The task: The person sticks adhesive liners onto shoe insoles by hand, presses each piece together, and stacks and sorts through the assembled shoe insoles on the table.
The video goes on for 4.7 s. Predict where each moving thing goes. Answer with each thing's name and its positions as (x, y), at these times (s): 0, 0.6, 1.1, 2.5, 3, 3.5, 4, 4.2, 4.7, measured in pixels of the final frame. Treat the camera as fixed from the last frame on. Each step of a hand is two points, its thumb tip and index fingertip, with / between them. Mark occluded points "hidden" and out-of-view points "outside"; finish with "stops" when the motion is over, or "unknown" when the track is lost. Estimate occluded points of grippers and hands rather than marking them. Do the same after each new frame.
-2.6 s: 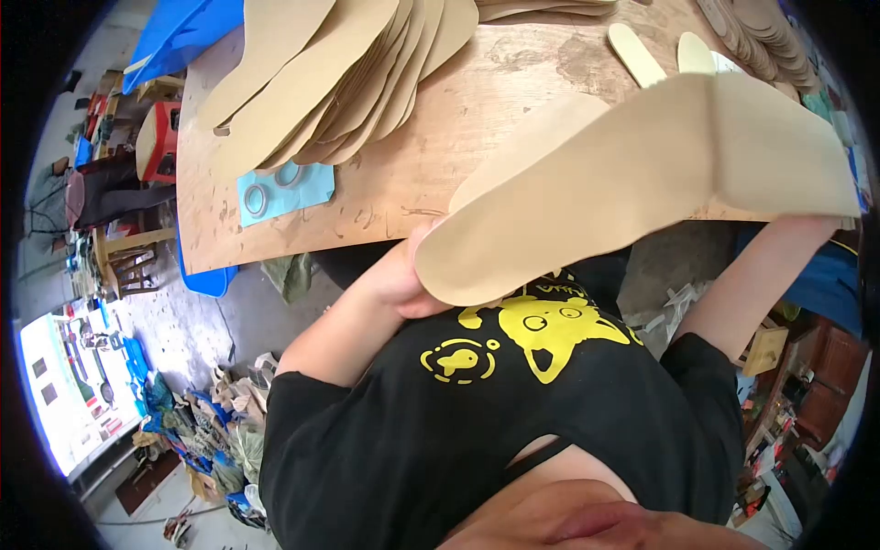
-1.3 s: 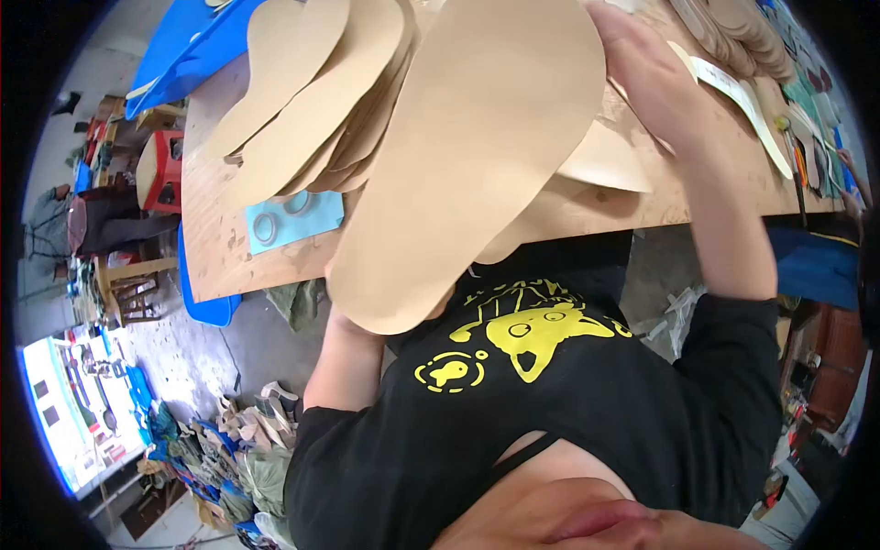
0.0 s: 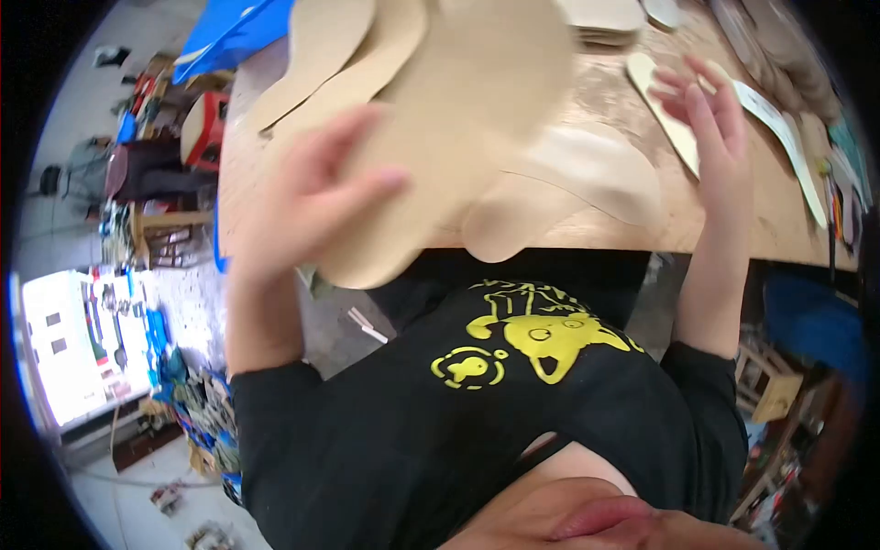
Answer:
tan assembled insole: (447, 137) (347, 55) stops
white Beautytex 515 insole board: (716, 74) (743, 107) (650, 202) (556, 150) (589, 160) (592, 168) (563, 175) (576, 165) (589, 124)
left hand: (399, 179)/(395, 123) (599, 166)/(609, 108) (595, 213)/(604, 184) (496, 170)/(497, 115) (503, 175)/(514, 120) (502, 178)/(515, 121) (508, 177)/(520, 123) (510, 175)/(526, 131) (514, 153)/(523, 138)
right hand: (694, 86)/(683, 56) (759, 154)/(762, 134) (671, 222)/(670, 164) (537, 150)/(532, 134) (650, 186)/(670, 173) (647, 189)/(664, 168) (614, 182)/(632, 121) (567, 235)/(574, 150) (648, 271)/(617, 244)

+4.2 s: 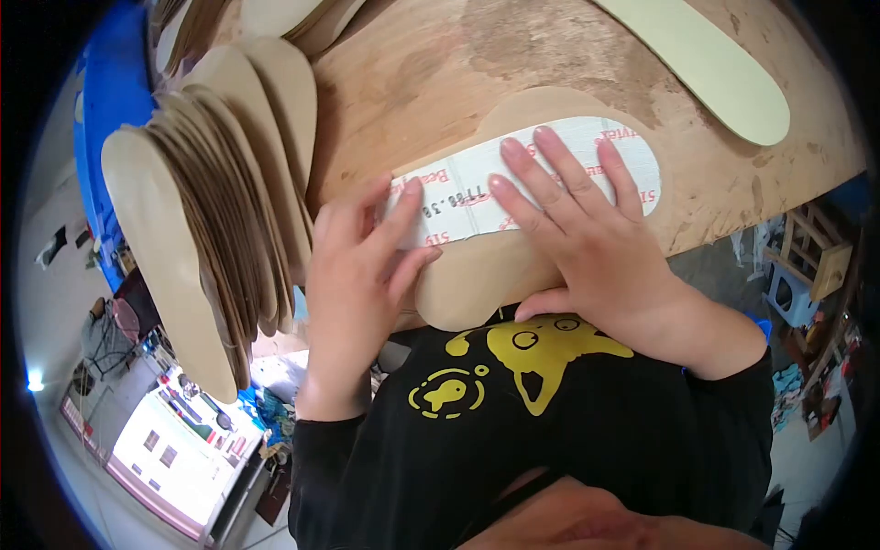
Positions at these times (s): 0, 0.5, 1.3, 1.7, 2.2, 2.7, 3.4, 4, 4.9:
tan insole liner sheet: (520, 110) (523, 143) (421, 156) (406, 107) (386, 163) stops
tan insole liner sheet: (474, 278) (474, 278) (474, 278) (474, 278) (606, 207) (458, 230) (568, 269) stops
white Beautytex 515 insole board: (516, 186) (488, 175) hidden hidden hidden hidden hidden hidden hidden
white Beautytex 519 insole board: (701, 62) (701, 62) (701, 62) (658, 23) (731, 207) (537, 266) (515, 258) (534, 270) (611, 224)
left hand: (426, 256)/(412, 186) (396, 293)/(403, 232) (366, 277)/(322, 214) (442, 227)/(389, 161) (553, 287)/(581, 240) (426, 304)/(426, 293) (447, 309)/(420, 294) (494, 310)/(454, 249) (500, 297)/(480, 231)
right hand: (531, 307)/(497, 186) (628, 418)/(592, 360) (415, 142)/(421, 83) (695, 89)/(705, 25) (825, 200)/(813, 191) (546, 219)/(599, 225) (507, 207)/(578, 195) (524, 221)/(577, 180) (701, 197)/(706, 120)

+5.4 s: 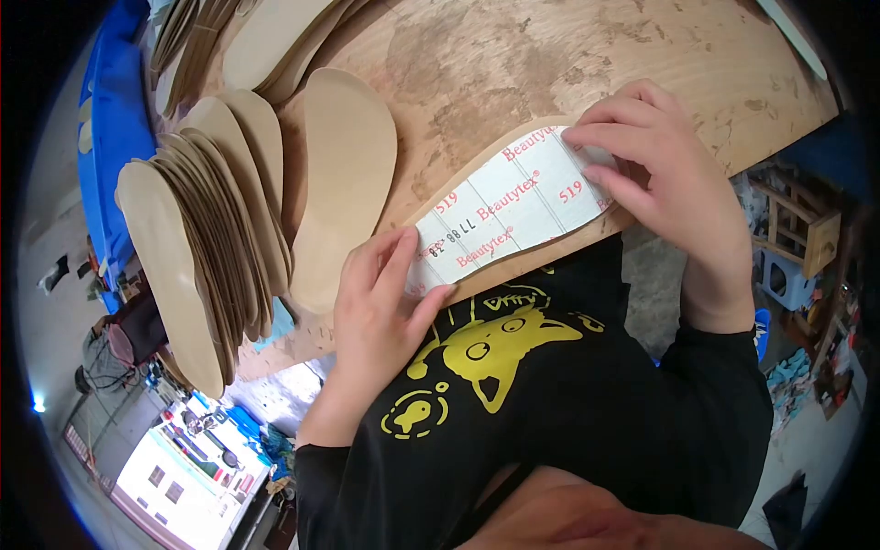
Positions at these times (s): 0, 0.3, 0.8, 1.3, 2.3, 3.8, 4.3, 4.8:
tan insole liner sheet: (520, 261) (520, 261) (520, 261) (523, 255) (546, 171) (449, 244) (417, 302) (390, 302)
white Beautytex 519 insole board: (509, 210) (494, 216) (489, 219) (500, 240) hidden hidden hidden hidden
tan insole liner sheet: hidden hidden hidden hidden (541, 295) (651, 183) (833, 137) (667, 177)
left hand: (440, 288)/(412, 232) (439, 290)/(412, 234) (439, 295)/(422, 245) (447, 310)/(424, 252) (460, 287)/(522, 277) (403, 386)/(413, 309) (359, 391)/(366, 336) (350, 405)/(350, 346)
right hand: (598, 165)/(585, 140) (560, 256)/(531, 174) (522, 315)/(475, 236) (498, 335)/(508, 322) (530, 324)/(531, 314) (800, 253)/(807, 160) unknown

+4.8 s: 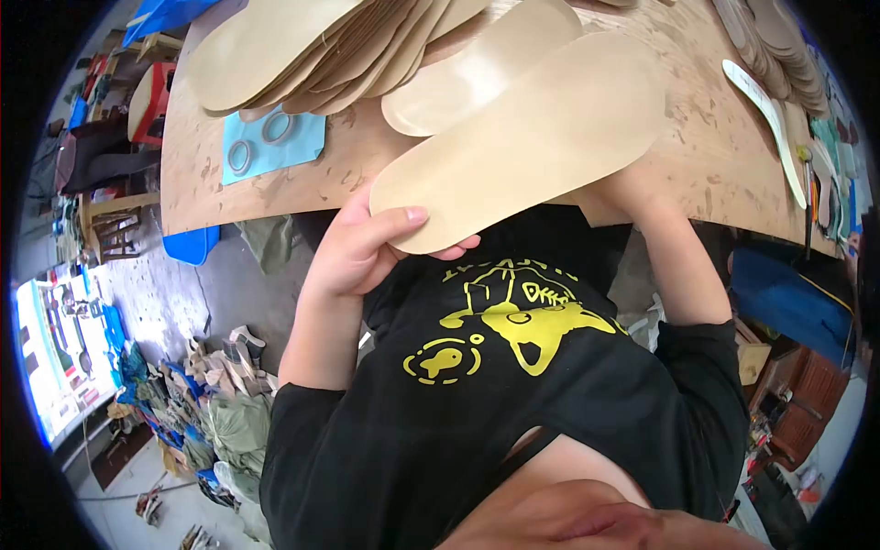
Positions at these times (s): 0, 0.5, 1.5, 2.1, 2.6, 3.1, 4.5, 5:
tan insole liner sheet: (523, 144) (597, 182) (484, 82) (497, 74) stops
tan insole liner sheet: (710, 176) (585, 169) stops
tall fanned stack of tan insoles: (344, 58) (344, 58) (344, 58) (344, 58) (344, 58) (350, 14) (345, 14) (333, 17)
left hand: (422, 212)/(446, 163) (523, 269)/(536, 222) (407, 139)/(381, 114) (339, 188)/(326, 162) (341, 204)/(326, 181) (362, 209)/(349, 177) (367, 209)/(364, 179) (365, 211)/(363, 179)
right hand: (588, 118)/(595, 75) (643, 136)/(650, 114) (769, 540)/outside (486, 207)/(474, 169) (407, 174)/(392, 76) (274, 105)/(216, 61) (289, 51)/(263, 17) (292, 43)/(263, 11)

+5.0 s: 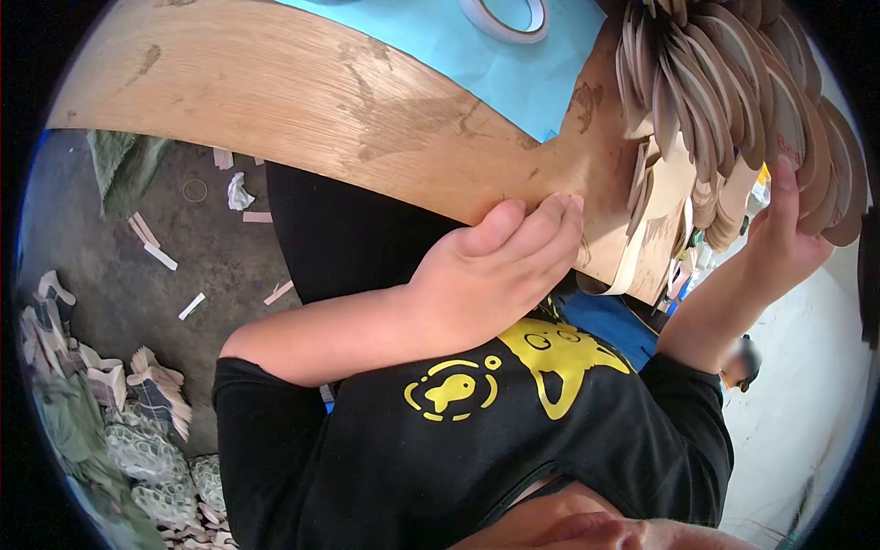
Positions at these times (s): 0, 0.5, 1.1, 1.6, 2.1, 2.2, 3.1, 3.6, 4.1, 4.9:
tan insole liner sheet: (628, 261) (628, 261) (628, 261) (627, 296) (634, 257) (615, 285) stops
white LIKOON insole board: (688, 224) (688, 224) (688, 224) (688, 224) (688, 224) (688, 224) (701, 288) (649, 275) (635, 264) (643, 266)
tall fanned stack of tan insoles: (736, 96) (732, 104) (714, 91) stops
left hand: (533, 260)/(562, 221) (533, 257)/(566, 221) (578, 282)/(600, 239) (673, 299)/(675, 281) (643, 274)/(667, 250) (647, 275)/(673, 258) (645, 278)/(653, 272) (629, 275)/(657, 258) (625, 270)/(655, 250) (637, 295)/(667, 258)
right hand: (772, 145)/(814, 134) (750, 151)/(800, 129) (646, 263)/(663, 249) (657, 316)/(662, 296) (672, 274)/(670, 271) (682, 259)/(679, 255) (703, 302)/(709, 294) (661, 289)/(667, 275) (652, 282)/(655, 264) (653, 285)/(653, 263)

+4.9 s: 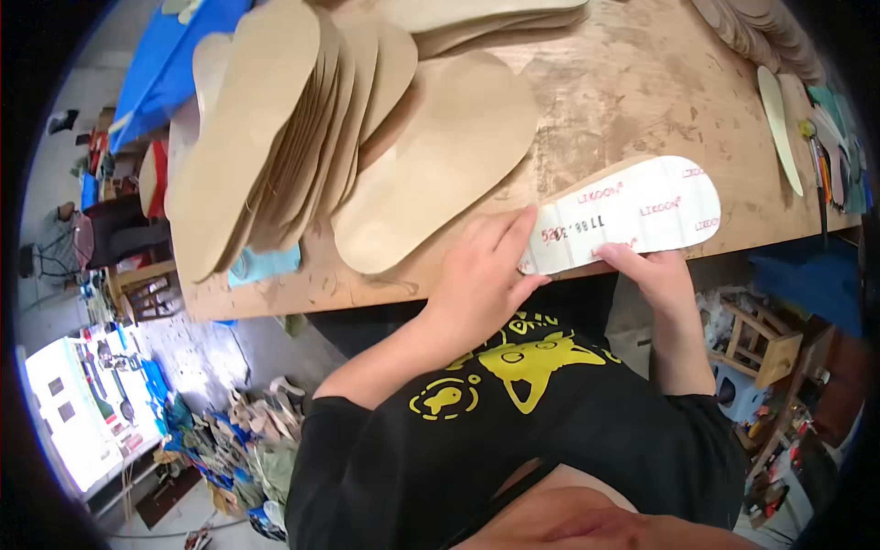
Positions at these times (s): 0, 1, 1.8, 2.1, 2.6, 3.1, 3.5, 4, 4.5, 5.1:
white LIKOON insole board: (619, 217) (610, 213) (595, 223) (604, 216) stops
short stack of tan insoles: (481, 19) (481, 19) (481, 19) (481, 19) outside outside (508, 1) outside (507, 4) (517, 13)
left hand: (543, 281)/(533, 210) (537, 274)/(538, 210) (537, 275)/(543, 207) (548, 255)/(539, 199) (526, 10)/outside outside outside (521, 3)/outside outside outside
right hand: (619, 241)/(620, 205) (688, 203)/(694, 186) (615, 291)/(602, 193) (635, 157)/(631, 78) outside outside outside outside outside outside

